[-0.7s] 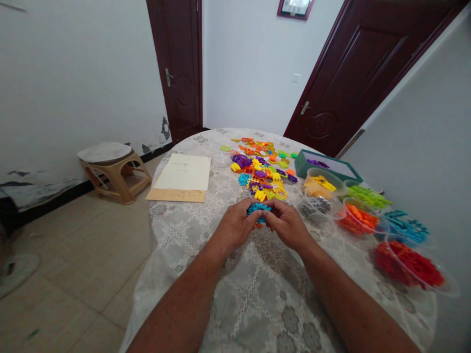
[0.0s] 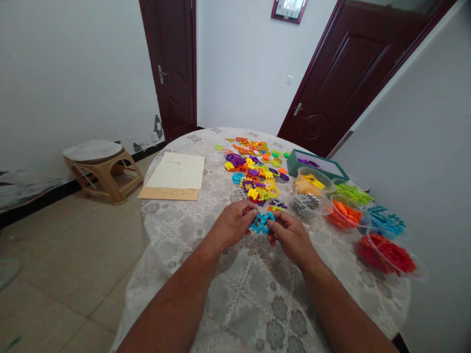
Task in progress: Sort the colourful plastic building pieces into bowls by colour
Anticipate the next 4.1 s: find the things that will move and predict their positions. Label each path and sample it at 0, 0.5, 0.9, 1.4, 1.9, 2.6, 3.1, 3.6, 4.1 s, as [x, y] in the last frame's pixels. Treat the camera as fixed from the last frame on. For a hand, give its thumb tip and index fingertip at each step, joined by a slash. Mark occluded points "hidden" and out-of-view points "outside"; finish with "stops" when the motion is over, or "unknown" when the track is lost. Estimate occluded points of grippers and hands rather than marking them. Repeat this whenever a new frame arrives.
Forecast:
blue square pieces: [262, 223] [259, 218] [259, 218] [262, 221] [372, 206] [391, 210] hidden hidden hidden
orange triangle pieces: hidden hidden hidden hidden [251, 213] [251, 213] [251, 213] [251, 213] [255, 225]
left hand: [258, 212]/[261, 213] [254, 210]/[262, 206] [261, 222]/[268, 209] [266, 221]/[267, 213] [262, 208]/[256, 203] [262, 206]/[254, 203] [250, 208]/[251, 203] [246, 227]/[251, 214] [249, 228]/[253, 228]
right hand: [267, 221]/[265, 221] [267, 219]/[265, 219] [269, 216]/[263, 213] [265, 219]/[263, 216] [381, 211]/[376, 206] [402, 207]/[411, 203] [398, 202]/[401, 215] [283, 230]/[278, 221] [263, 233]/[258, 229]

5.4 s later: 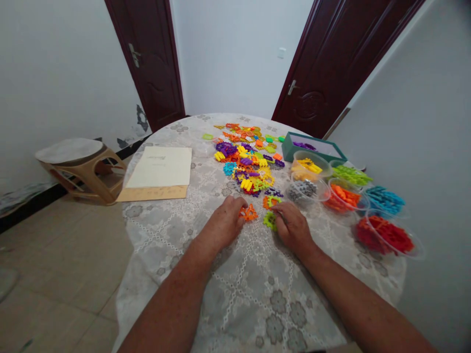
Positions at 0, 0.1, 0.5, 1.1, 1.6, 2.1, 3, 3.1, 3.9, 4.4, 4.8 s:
lime green square piece: [270, 221] [270, 221] [270, 221] [270, 221] [269, 217] [273, 221] [245, 205] [243, 203] [240, 200] [250, 209] [252, 215]
lime green frame piece: [273, 202] [275, 202] [274, 201] [290, 198] [269, 211] [272, 217] [245, 202] [242, 200] [239, 198] [248, 207] [251, 212]
left hand: [241, 219]/[248, 210] [241, 218]/[249, 205] [244, 221]/[253, 206] [242, 219]/[250, 208] [241, 214]/[247, 202] [251, 214]/[254, 206] [251, 207]/[250, 192] [248, 203]/[246, 189] [244, 202]/[241, 188] [255, 215]/[254, 196] [259, 214]/[256, 192]
right hand: [279, 214]/[270, 209] [286, 211]/[277, 202] [280, 210]/[275, 204] [291, 209]/[290, 206] [271, 227]/[274, 220] [275, 230]/[275, 219] [270, 217]/[267, 202] [274, 209]/[269, 197] [263, 195]/[261, 186] [252, 222]/[249, 209] [254, 217]/[255, 198]

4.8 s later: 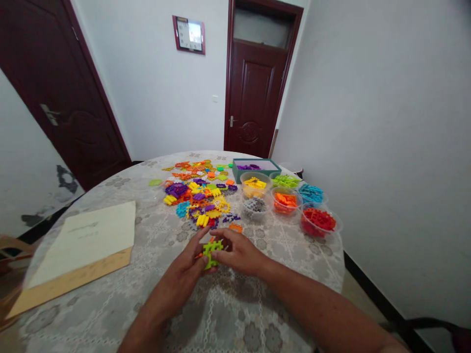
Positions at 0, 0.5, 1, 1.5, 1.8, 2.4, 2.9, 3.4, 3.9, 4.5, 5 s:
lime green square piece: [211, 254] [227, 250] [287, 171] hidden hidden hidden hidden hidden hidden hidden hidden
lime green frame piece: [212, 251] [228, 247] [288, 169] hidden hidden hidden hidden hidden hidden hidden hidden
orange square piece: [235, 228] [235, 228] [235, 228] [235, 228] [234, 232] [239, 237] [208, 248] [194, 247] [192, 247] [199, 247] [207, 249]
left hand: [211, 252]/[209, 229] [215, 253]/[212, 229] [191, 240]/[188, 232] [198, 259]/[194, 242] [196, 265]/[196, 256] [193, 265]/[196, 257] [202, 252]/[204, 241] [191, 252]/[191, 231] [189, 250]/[186, 228] [204, 256]/[199, 229] [208, 254]/[211, 236]
right hand: [212, 256]/[209, 235] [227, 251]/[219, 237] [289, 173]/[288, 167] [282, 176]/[278, 174] [239, 237]/[231, 234] [236, 247]/[233, 235] [214, 256]/[215, 255] [215, 254]/[208, 244] [216, 259]/[211, 249] [210, 262]/[203, 246] [209, 265]/[203, 236]

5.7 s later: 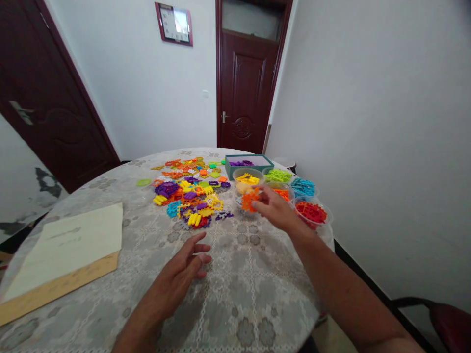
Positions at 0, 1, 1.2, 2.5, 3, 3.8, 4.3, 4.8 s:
orange triangle pieces: [251, 201] [279, 190] hidden hidden hidden hidden hidden hidden
orange square piece: [250, 201] [279, 189] hidden hidden hidden hidden hidden hidden
yellow square pieces: hidden hidden hidden hidden [214, 247] [215, 245] [216, 253] [197, 245]
yellow ridged piece: [194, 220] [194, 220] [194, 220] [196, 243] [193, 247] [185, 255] hidden hidden
purple ridged piece: hidden hidden hidden [194, 230] [186, 247] stops
red square piece: hidden hidden hidden [197, 256] [188, 284] stops
left hand: [205, 251]/[206, 235] [207, 260]/[211, 244] [206, 261]/[211, 245] [194, 265]/[190, 243] [189, 264]/[191, 249] [185, 264]/[190, 241] [192, 258]/[197, 244] [192, 249]/[195, 245]
right hand: [253, 203]/[251, 190] [286, 184]/[281, 183] [287, 182]/[284, 181] [200, 236]/[198, 223] [219, 240]/[211, 233] [221, 236]/[217, 237] [224, 255]/[224, 256] [207, 244]/[207, 239]

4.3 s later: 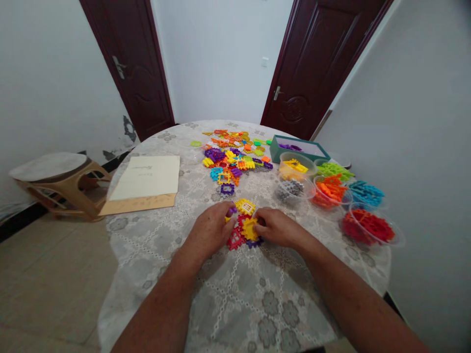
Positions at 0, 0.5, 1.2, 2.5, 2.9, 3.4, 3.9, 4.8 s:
yellow square pieces: [248, 223] [235, 209] [234, 208] [234, 206] [235, 215] [293, 165] [293, 165] hidden
left hand: [232, 219]/[237, 209] [237, 211]/[238, 208] [232, 208]/[234, 198] [233, 217]/[234, 196] [235, 224]/[233, 194] [229, 200]/[225, 190] [216, 197]/[214, 189] [221, 218]/[223, 205]
right hand: [259, 228]/[258, 228] [248, 212]/[247, 207] [243, 218]/[241, 197] [247, 205]/[246, 205] [238, 216]/[239, 199] [295, 164]/[295, 159] [312, 155]/[313, 152] [275, 225]/[273, 219]

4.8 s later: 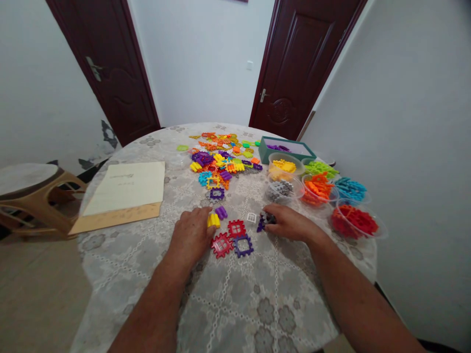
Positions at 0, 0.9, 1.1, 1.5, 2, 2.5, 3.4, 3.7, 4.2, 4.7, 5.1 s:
yellow ridged piece: [213, 221] [214, 219] [212, 217] [219, 217] [247, 219] [286, 165] hidden hidden hidden hidden hidden
red square piece: [222, 245] [222, 245] [222, 245] [222, 245] [227, 235] [223, 241] [223, 230] [219, 231] [222, 230] [225, 229] [231, 231]
purple triangle piece: [263, 223] [263, 223] [263, 223] [263, 223] [263, 223] [263, 223] [261, 232] [250, 238] [250, 239] [252, 241] [255, 239]
small grey piece: [267, 217] [286, 186] hidden hidden hidden hidden hidden hidden hidden hidden hidden
left hand: [211, 226]/[213, 211] [211, 226]/[215, 215] [209, 225]/[211, 213] [217, 225]/[222, 211] [234, 236]/[238, 213] [225, 253]/[230, 229] [223, 236]/[229, 218] [213, 225]/[217, 214] [224, 239]/[223, 226] [229, 244]/[225, 225] [237, 238]/[237, 222]
right hand: [268, 227]/[265, 222] [298, 191]/[289, 183] [299, 191]/[289, 184] [247, 220]/[240, 211] [250, 218]/[250, 215] [298, 158]/[297, 156] [261, 239]/[259, 236] [252, 250]/[245, 243] [251, 251]/[249, 241] [252, 256]/[249, 245] [252, 253]/[252, 243]

